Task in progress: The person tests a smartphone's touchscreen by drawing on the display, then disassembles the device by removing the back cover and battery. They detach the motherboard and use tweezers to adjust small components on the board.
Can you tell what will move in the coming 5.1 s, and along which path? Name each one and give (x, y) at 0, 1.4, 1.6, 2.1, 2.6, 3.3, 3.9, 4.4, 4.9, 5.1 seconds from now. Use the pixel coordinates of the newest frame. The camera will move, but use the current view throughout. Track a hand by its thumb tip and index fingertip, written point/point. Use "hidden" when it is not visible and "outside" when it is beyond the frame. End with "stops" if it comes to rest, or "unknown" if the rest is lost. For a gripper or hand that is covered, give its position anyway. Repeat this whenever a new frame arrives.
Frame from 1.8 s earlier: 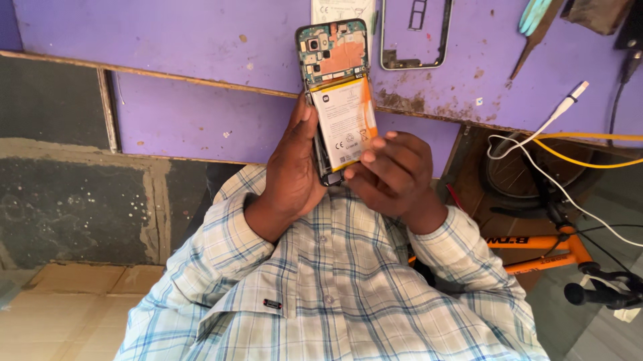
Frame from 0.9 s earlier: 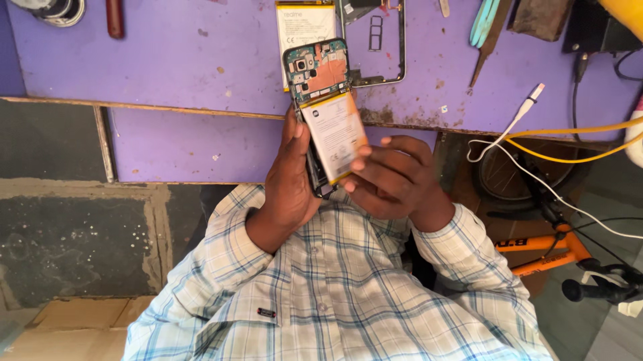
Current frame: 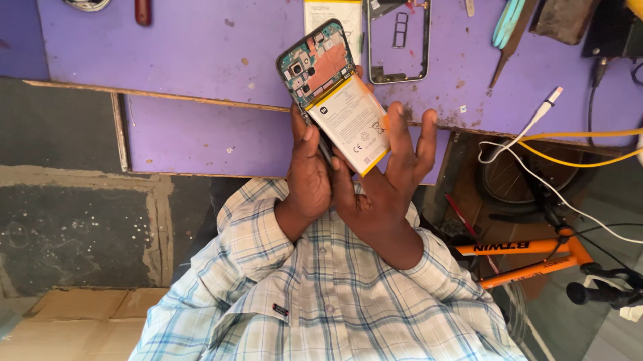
opened smartphone chassis: (332, 100) (336, 102) (338, 102) (336, 104) (330, 101) (340, 103) (342, 108) (356, 115) (342, 111) (340, 108)
green motherboard with copper foil: (316, 62) (327, 59) (332, 59) (330, 60) (322, 58) (334, 61) (338, 64) (356, 72) (338, 65) (336, 62)
left hand: (311, 124)/(317, 75) (340, 134)/(326, 80) (338, 131)/(324, 83) (314, 118)/(321, 76) (306, 113)/(330, 68) (313, 121)/(338, 81) (315, 122)/(336, 84) (328, 129)/(347, 91) (315, 121)/(340, 83) (312, 121)/(335, 80)
right hand: (342, 157)/(350, 142) (332, 158)/(347, 131) (333, 155)/(350, 130) (325, 163)/(332, 148) (325, 186)/(341, 174) (358, 161)/(339, 150) (356, 165)/(375, 141) (377, 144)/(390, 121) (386, 155)/(390, 137) (369, 166)/(387, 138)

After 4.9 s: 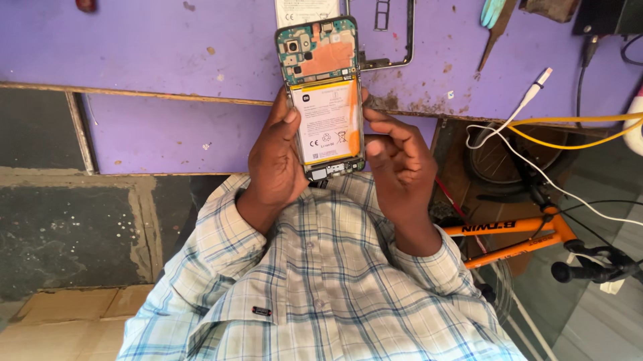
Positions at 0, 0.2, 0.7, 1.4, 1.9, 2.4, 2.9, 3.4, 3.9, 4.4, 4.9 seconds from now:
opened smartphone chassis: (325, 99) (323, 96) (323, 96) (325, 97) (343, 106) (344, 103) (321, 95) (304, 86) (301, 87) (311, 89) (318, 93)
white Mi battery with orange pull tab: (328, 122) (326, 119) (326, 118) (329, 122) (343, 130) (345, 128) (329, 121) (331, 114) (469, 56) (444, 43) (444, 43)
green motherboard with copper foil: (318, 49) (316, 45) (316, 45) (321, 52) (346, 65) (344, 64) (311, 50) (292, 41) (285, 35) (303, 40) (311, 44)
left hand: (295, 111)/(321, 69) (292, 112)/(316, 66) (292, 109)/(311, 69) (297, 115)/(317, 72) (320, 130)/(335, 81) (323, 132)/(336, 82) (296, 118)/(308, 71) (282, 113)/(290, 65) (270, 104)/(301, 47) (290, 110)/(314, 66) (292, 112)/(312, 66)
right hand: (373, 145)/(377, 126) (355, 157)/(373, 127) (344, 154)/(361, 129) (373, 110)/(377, 102) (364, 92)/(367, 86) (367, 88)/(368, 83) (347, 131)/(374, 108) (369, 133)/(378, 127) (509, 79)/(500, 87) (351, 120)/(378, 101) (355, 112)/(363, 106)

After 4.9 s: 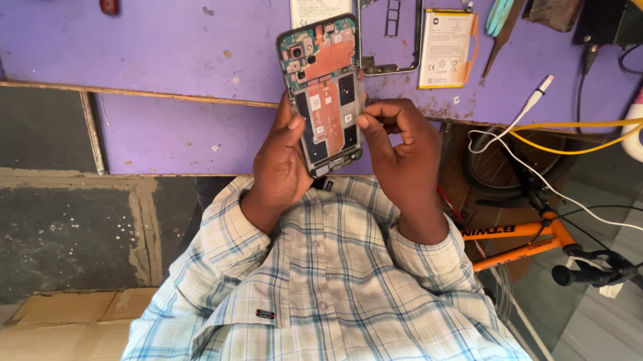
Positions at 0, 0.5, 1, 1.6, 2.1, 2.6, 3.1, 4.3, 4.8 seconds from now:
opened smartphone chassis: (325, 98) (331, 119) (335, 126) (357, 129) (364, 138) (368, 141) (362, 131) stops
green motherboard with copper foil: (318, 50) (331, 74) (337, 82) (363, 119) (365, 121) (366, 122) (367, 123) hidden hidden
left hand: (298, 116)/(318, 71) (334, 154)/(344, 94) (324, 148)/(357, 97) (352, 167)/(359, 110) (347, 167)/(374, 114) (355, 173)/(375, 118) (357, 164)/(368, 111) (331, 162)/(365, 115) (336, 157)/(367, 109)
right hand: (360, 117)/(368, 111) (369, 143)/(383, 134) (372, 146)/(388, 140) (373, 136)/(356, 146) (376, 138)/(357, 148) (378, 140)/(359, 149) (374, 145)/(354, 150) (360, 152)/(346, 149) (359, 151)/(346, 147)

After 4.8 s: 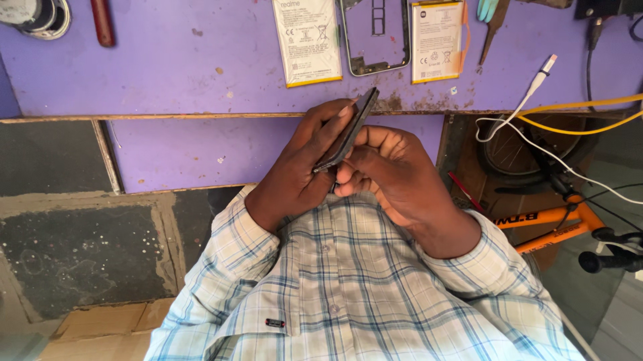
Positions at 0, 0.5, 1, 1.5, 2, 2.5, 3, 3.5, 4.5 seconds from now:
opened smartphone chassis: (348, 132) (350, 131) (343, 126) (327, 147) (326, 154) (328, 152) (346, 151) (348, 154) (351, 158)
green motherboard with copper foil: hidden hidden (346, 113) (320, 110) (325, 122) (328, 128) (346, 149) (348, 152) (352, 157)
left hand: (329, 161)/(350, 112) (332, 165)/(351, 109) (344, 167)/(353, 131) (306, 145)/(325, 110) (318, 143)/(332, 115) (328, 151)/(335, 117) (345, 166)/(355, 125) (349, 166)/(357, 125) (353, 172)/(360, 123)
right hand: (351, 153)/(338, 150) (353, 151)/(345, 153) (350, 151)/(341, 152) (360, 152)/(366, 139) (373, 132)/(383, 112) (368, 137)/(380, 124) (368, 141)/(367, 103) (373, 138)/(365, 115) (374, 150)/(374, 106)

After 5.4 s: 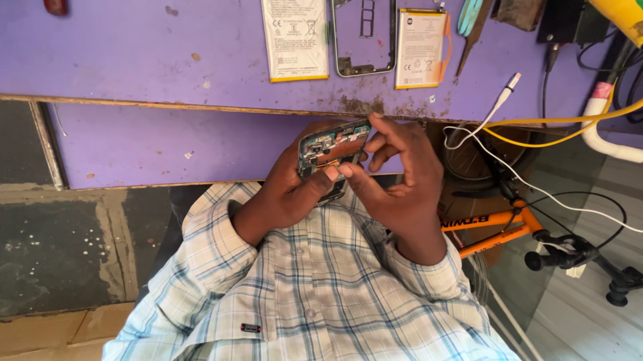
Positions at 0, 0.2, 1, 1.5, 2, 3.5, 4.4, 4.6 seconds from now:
opened smartphone chassis: (333, 160) (330, 160) (325, 163) (328, 162) (333, 167) (325, 157) (303, 146) (300, 145)
green motherboard with copper foil: (335, 143) (333, 141) (331, 136) (334, 138) (341, 144) (322, 164) (343, 142) (357, 103)
left hand: (337, 171)/(355, 135) (330, 166)/(346, 131) (325, 164)/(341, 130) (330, 165)/(345, 129) (335, 169)/(352, 139) (330, 176)/(345, 137) (320, 148)/(324, 114) (328, 148)/(311, 96)
right hand: (344, 166)/(376, 119) (339, 161)/(370, 116) (339, 155)/(365, 123) (342, 157)/(359, 127) (351, 164)/(368, 136) (350, 155)/(353, 153) (355, 126)/(364, 121) (361, 116)/(368, 110)

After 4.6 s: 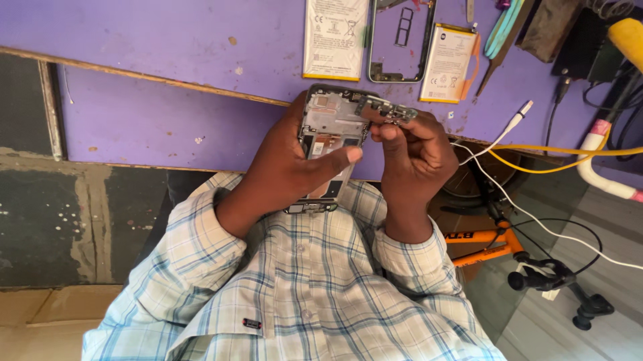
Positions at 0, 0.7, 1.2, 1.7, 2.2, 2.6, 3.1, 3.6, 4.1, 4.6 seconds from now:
opened smartphone chassis: (328, 146) (316, 141) (318, 144) (316, 145) (318, 144) (300, 142) (237, 23) outside stops
green motherboard with copper foil: (387, 111) (379, 104) (385, 110) (377, 130) (402, 107) (408, 92) (404, 81) (400, 100) (399, 93) (393, 96)
left hand: (355, 153)/(344, 98) (348, 139)/(322, 108) (345, 146)/(323, 114) (342, 146)/(324, 115) (344, 148)/(325, 113) (339, 136)/(313, 99) outside (269, 122)/(245, 76) (337, 204)/(309, 145) (337, 225)/(278, 138)
right hand: (389, 124)/(396, 119) (374, 125)/(388, 123) (367, 129)/(401, 94) (365, 127)/(373, 116) (396, 115)/(393, 106) (419, 105)/(408, 95) (388, 103)/(404, 77) (416, 92)/(424, 91) (417, 84)/(415, 92) (409, 88)/(408, 94)

